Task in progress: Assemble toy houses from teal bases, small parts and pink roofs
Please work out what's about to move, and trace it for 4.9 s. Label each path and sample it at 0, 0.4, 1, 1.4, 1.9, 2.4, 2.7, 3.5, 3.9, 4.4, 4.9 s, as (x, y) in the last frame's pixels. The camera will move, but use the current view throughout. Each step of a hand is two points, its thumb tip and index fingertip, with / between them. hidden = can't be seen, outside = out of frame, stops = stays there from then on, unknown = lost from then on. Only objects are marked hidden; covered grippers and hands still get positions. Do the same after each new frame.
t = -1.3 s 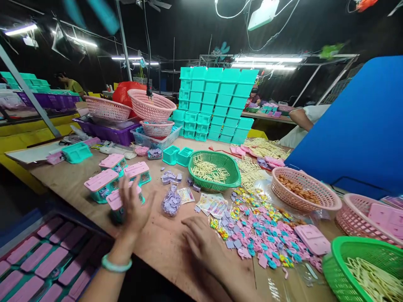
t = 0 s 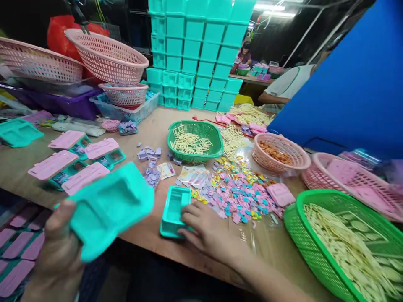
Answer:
teal house base: hidden outside (202, 245) (214, 251) (219, 254) (215, 253) (215, 256) (202, 241) (193, 238) (182, 234) (177, 238)
teal house base: (176, 211) (164, 201) stops
small lilac latch piece: hidden hidden (221, 197) (218, 251) (224, 254) (220, 254) (210, 248) (192, 237) (183, 234) (174, 232) (169, 237)
right hand: (177, 229)/(176, 224) (218, 186)/(211, 186) (218, 200)/(217, 201) (219, 255)/(218, 262) (225, 256)/(223, 269) (219, 259)/(223, 267) (219, 262)/(219, 276) (210, 204)/(205, 190) (244, 205)/(239, 201) (182, 170)/(178, 167) (184, 168)/(179, 167)

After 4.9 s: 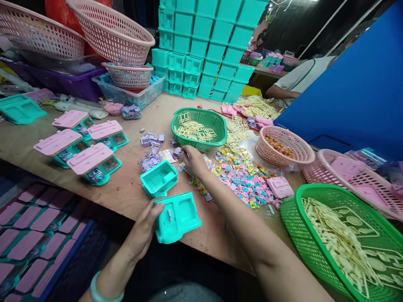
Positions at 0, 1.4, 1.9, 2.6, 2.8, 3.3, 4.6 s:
teal house base: (177, 217) (206, 216) (206, 231) (201, 221) (201, 222) (199, 221) (203, 221)
small lilac latch piece: (169, 216) (203, 211) (204, 226) (196, 216) (197, 218) (197, 218) (206, 222)
small brown toy figure: hidden (227, 202) (222, 210) (215, 219) (215, 221) (214, 218) (219, 218)
clear plastic window cover: hidden hidden hidden hidden (248, 232) (246, 241) (233, 218)
left hand: (162, 200)/(169, 196) (200, 197)/(198, 196) (203, 211)/(193, 202) (196, 203)/(189, 194) (198, 204)/(189, 194) (200, 206)/(186, 192) (208, 212)/(191, 196)
right hand: (187, 155)/(182, 154) (230, 203)/(224, 200) (230, 245)/(220, 230) (268, 230)/(259, 230) (257, 236)/(243, 226) (239, 256)/(232, 246) (238, 218)/(233, 220)

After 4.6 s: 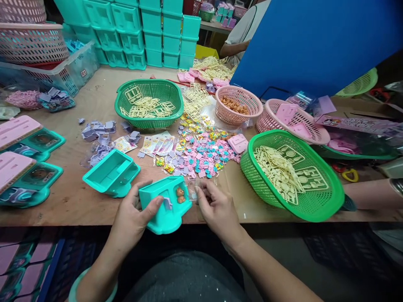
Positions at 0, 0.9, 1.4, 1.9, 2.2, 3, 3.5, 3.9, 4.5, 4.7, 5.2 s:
teal house base: (165, 204) (164, 206) (161, 204) (146, 204) (146, 205) (154, 199) (154, 199) (159, 200) (162, 203) stops
small lilac latch piece: (168, 203) (165, 208) (158, 201) (137, 204) (139, 204) (146, 199) (147, 199) (154, 200) hidden hidden hidden
small brown toy figure: (180, 195) (180, 204) (175, 196) (155, 194) (155, 193) (165, 188) (165, 188) (171, 189) hidden hidden hidden
clear plastic window cover: (194, 190) (181, 202) (176, 199) (156, 197) (156, 196) (165, 190) (166, 190) (173, 192) (176, 196) (178, 198) (181, 202)
lilac toy door: hidden hidden hidden (132, 141) (146, 144) (208, 211) (213, 204) (210, 202) (170, 204) (172, 205) (172, 217)
left hand: (164, 195)/(153, 182) (161, 200)/(154, 182) (150, 195)/(152, 186) (124, 195)/(136, 192) (124, 197)/(135, 191) (135, 191)/(141, 184) (136, 191)/(141, 184) (144, 192)/(146, 181) (159, 199)/(152, 186) (163, 200)/(154, 186) (163, 210)/(154, 187)
right hand: (197, 188)/(194, 192) (176, 198)/(173, 179) (178, 207)/(175, 182) (144, 146)/(132, 143) (151, 147)/(144, 144) (211, 219)/(205, 207) (210, 224)/(199, 210) (214, 208)/(215, 196) (168, 211)/(172, 202) (169, 210)/(173, 205) (167, 229)/(173, 220)

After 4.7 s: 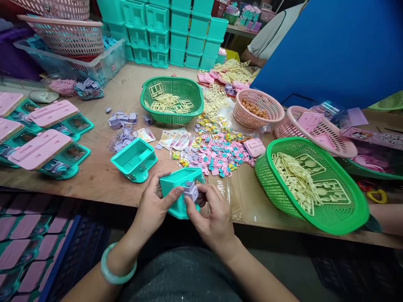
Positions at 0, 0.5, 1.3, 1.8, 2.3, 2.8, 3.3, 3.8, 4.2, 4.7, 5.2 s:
teal house base: (182, 190) (183, 192) (184, 193) (185, 193) (187, 193) (185, 194) (186, 193) (185, 191) (185, 192) (179, 193) (176, 198)
clear plastic window cover: (195, 187) (199, 191) hidden hidden hidden hidden hidden hidden hidden (191, 190) (189, 194)
lilac toy door: (191, 192) (189, 203) (186, 213) (187, 215) (187, 216) (187, 214) (188, 214) (186, 210) (185, 214) (175, 192) (169, 200)
left hand: (183, 186)/(172, 174) (182, 195)/(171, 175) (183, 218)/(177, 177) (178, 215)/(178, 181) (178, 217)/(178, 182) (187, 220)/(176, 183) (187, 217)/(171, 180) (185, 215)/(169, 176) (180, 216)/(168, 180) (174, 197)/(169, 180) (170, 195)/(168, 184)
right hand: (188, 196)/(191, 192) (184, 213)/(190, 206) (189, 217)/(187, 198) (193, 214)/(188, 203) (197, 215)/(189, 216) (192, 212)/(189, 198) (193, 211)/(187, 201) (192, 207)/(186, 199) (184, 216)/(178, 205) (189, 196)/(186, 170) (176, 201)/(179, 181)

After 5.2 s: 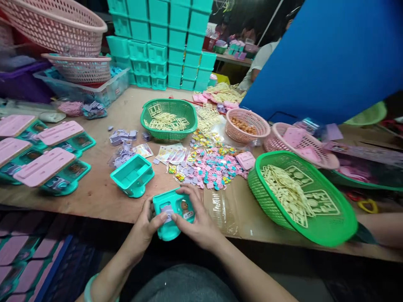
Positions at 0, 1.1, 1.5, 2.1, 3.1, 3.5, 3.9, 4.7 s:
teal house base: (173, 212) (182, 206) (179, 204) (185, 207) (182, 210) (180, 208) (181, 206) (183, 201)
teal house base: (133, 176) (133, 176) (133, 176) (133, 176) (133, 176) (133, 176) (133, 176) (101, 177)
small brown toy figure: (184, 206) (191, 197) (190, 195) (199, 199) (197, 203) hidden hidden hidden
clear plastic window cover: (186, 208) (193, 199) (192, 197) (201, 200) (198, 205) (197, 206) hidden hidden
lilac toy door: (167, 214) (175, 204) (176, 203) (191, 212) (184, 214) (187, 217) (184, 223) (180, 218)
tiny pink knob: hidden (218, 196) (217, 199) (201, 213) (188, 215) (191, 220) (187, 227) hidden
left hand: (168, 209)/(166, 198) (172, 198)/(174, 197) (171, 197)/(171, 194) (187, 205)/(179, 198) (179, 211)/(176, 201) (182, 219)/(174, 200) (179, 226)/(172, 196) (134, 188)/(129, 179)
right hand: (174, 215)/(177, 195) (220, 194)/(217, 195) (224, 197)/(221, 199) (208, 215)/(205, 218) (202, 220)/(198, 222) (195, 227)/(194, 238) (190, 234)/(189, 244) (167, 156)/(171, 153)

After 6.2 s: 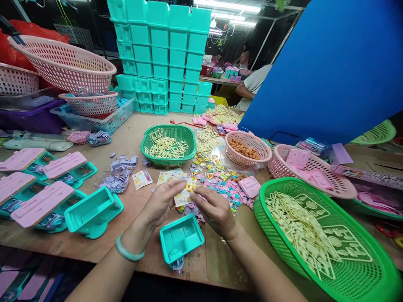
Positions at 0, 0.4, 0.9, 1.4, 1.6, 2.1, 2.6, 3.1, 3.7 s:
sticker packet: (183, 195) (176, 189) (169, 186) (150, 183) (154, 181) (161, 183) (301, 295) outside hidden
small yellow accessory packet: (191, 187) (172, 187) (166, 186) (148, 187) (155, 189) (158, 187) hidden hidden hidden
cream plastic accessory frame: hidden hidden hidden (149, 182) (156, 183) (162, 181) (249, 242) (265, 249) hidden
cream plastic accessory frame: hidden hidden hidden hidden (179, 151) (186, 169) (252, 246) (269, 250) hidden
cream plastic utensil frame: hidden hidden hidden hidden hidden hidden hidden (341, 246) (217, 225)
left hand: (188, 184)/(189, 183) (179, 180)/(173, 178) (173, 186)/(168, 172) (154, 175)/(151, 173) (157, 175)/(156, 173) (165, 173)/(167, 171) (265, 236)/(256, 231) (265, 236)/(261, 228) (222, 215)/(210, 202)
right hand: (196, 203)/(186, 198) (202, 166)/(201, 161) (203, 161)/(200, 155) (176, 154)/(172, 154) (176, 147)/(175, 144) (186, 171)/(183, 164) (256, 241)/(254, 210) (338, 256)/(318, 242) (227, 231)/(213, 209)

